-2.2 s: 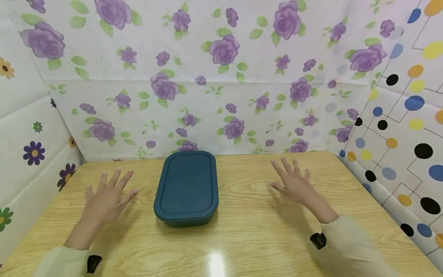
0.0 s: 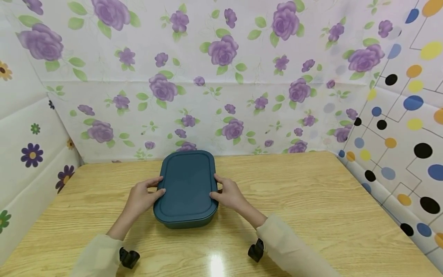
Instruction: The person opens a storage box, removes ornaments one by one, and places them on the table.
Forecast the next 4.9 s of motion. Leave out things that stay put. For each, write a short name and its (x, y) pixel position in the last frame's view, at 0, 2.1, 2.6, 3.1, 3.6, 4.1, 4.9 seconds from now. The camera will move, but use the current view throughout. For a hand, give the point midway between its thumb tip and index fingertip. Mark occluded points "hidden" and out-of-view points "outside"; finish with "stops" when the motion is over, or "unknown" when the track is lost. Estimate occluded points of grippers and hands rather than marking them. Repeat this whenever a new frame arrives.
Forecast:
dark teal box lid: (187, 184) (107, 216) (109, 217) stops
right hand: (210, 182) (129, 217) (131, 223) (130, 230) (149, 209) (177, 186) (181, 192)

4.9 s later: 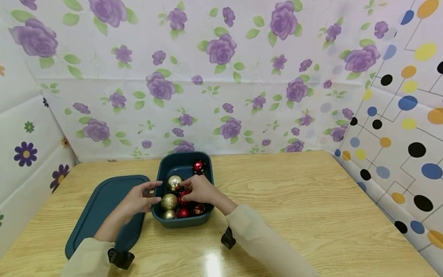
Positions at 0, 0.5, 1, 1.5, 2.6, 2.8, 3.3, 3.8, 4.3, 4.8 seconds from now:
large shiny red ornament: (184, 198) (184, 198) (185, 192) (197, 175) (256, 172) (256, 173) (256, 174) (255, 173) (259, 176) (259, 176)
right hand: (179, 191) (180, 196) (180, 190) (195, 171) (255, 166) (255, 166) (255, 167) (255, 165) (244, 159) (205, 174)

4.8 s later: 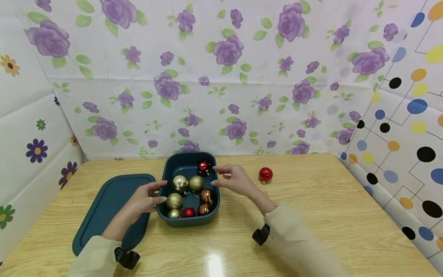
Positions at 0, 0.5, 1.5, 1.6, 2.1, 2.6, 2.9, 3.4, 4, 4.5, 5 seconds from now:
gold glitter ornament: (174, 202) (174, 202) (173, 200) (173, 200) (175, 200) (189, 184) (209, 175) (234, 172) (240, 179) stops
right hand: (211, 174) (180, 190) (171, 196) (171, 196) (173, 195) (189, 180) (209, 171) (233, 169) (239, 174) stops

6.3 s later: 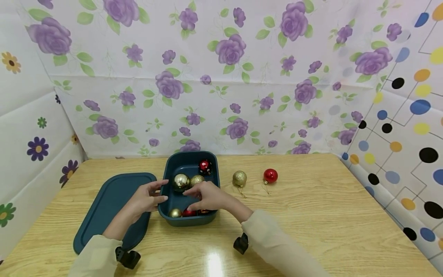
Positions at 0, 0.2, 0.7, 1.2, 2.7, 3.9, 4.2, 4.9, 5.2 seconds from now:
small satin red ornament: (189, 213) (189, 213) (188, 212) (190, 209) (276, 170) (293, 181) (290, 180) stops
right hand: (184, 200) (182, 205) (183, 210) (184, 208) (270, 166) (287, 176) (288, 175) (269, 164) (246, 166)

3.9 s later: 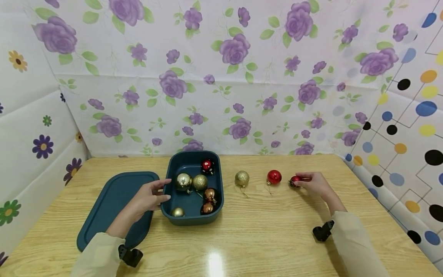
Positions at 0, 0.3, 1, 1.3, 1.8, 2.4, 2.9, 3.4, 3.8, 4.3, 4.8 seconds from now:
shiny copper ornament: (210, 195) (210, 195) (210, 195) (210, 195) (210, 195) (210, 195) (210, 195) (208, 195) (214, 186) (236, 180) (260, 184)
right hand: (290, 176) (291, 175) (272, 164) (249, 166) (216, 178) (206, 189) (205, 192) (204, 191) (210, 184) (234, 177) (256, 180)

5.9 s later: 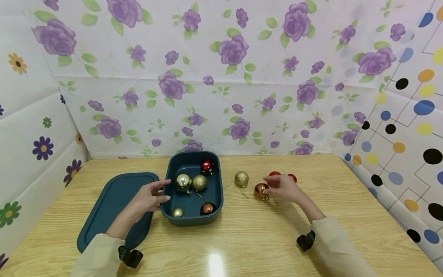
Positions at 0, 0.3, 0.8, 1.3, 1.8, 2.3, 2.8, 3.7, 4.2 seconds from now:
shiny copper ornament: (208, 209) (208, 209) (208, 209) (208, 209) (208, 209) (206, 209) (204, 205) (233, 183) (267, 180)
right hand: (260, 184) (260, 178) (236, 181) (206, 192) (198, 206) (202, 208) (199, 203) (230, 177) (264, 175)

